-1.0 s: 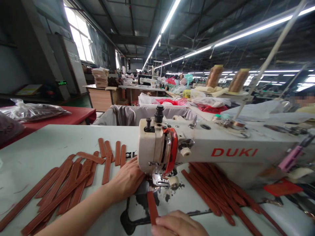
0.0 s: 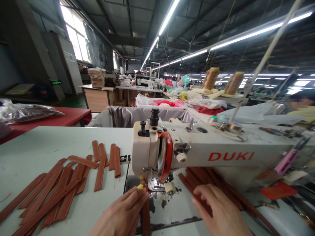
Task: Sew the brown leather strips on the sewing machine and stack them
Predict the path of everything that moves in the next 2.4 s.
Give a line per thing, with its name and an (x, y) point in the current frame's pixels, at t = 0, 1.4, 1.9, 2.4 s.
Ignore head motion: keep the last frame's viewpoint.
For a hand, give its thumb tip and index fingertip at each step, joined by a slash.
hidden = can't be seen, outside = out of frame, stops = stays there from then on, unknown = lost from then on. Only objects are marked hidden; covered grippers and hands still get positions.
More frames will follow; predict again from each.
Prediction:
brown leather strip: (146, 211) (126, 194) (147, 211) (147, 210)
left hand: (136, 213)/(153, 196) (130, 191)/(137, 180) (133, 213)/(148, 201) (133, 216)/(151, 199)
right hand: (196, 199)/(195, 201) (184, 217)/(169, 210) (148, 235)/outside (157, 227)/(152, 224)

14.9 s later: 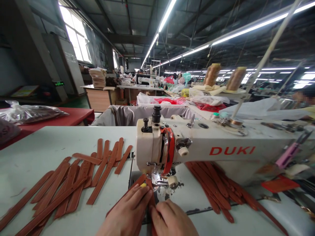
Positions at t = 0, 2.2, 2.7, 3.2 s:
brown leather strip: (129, 192) (86, 225) stops
brown leather strip: (152, 206) (145, 200) (146, 199) (148, 210)
left hand: (139, 211)/(154, 194) (138, 206)/(140, 209) (146, 219)/(154, 208) outside/(151, 207)

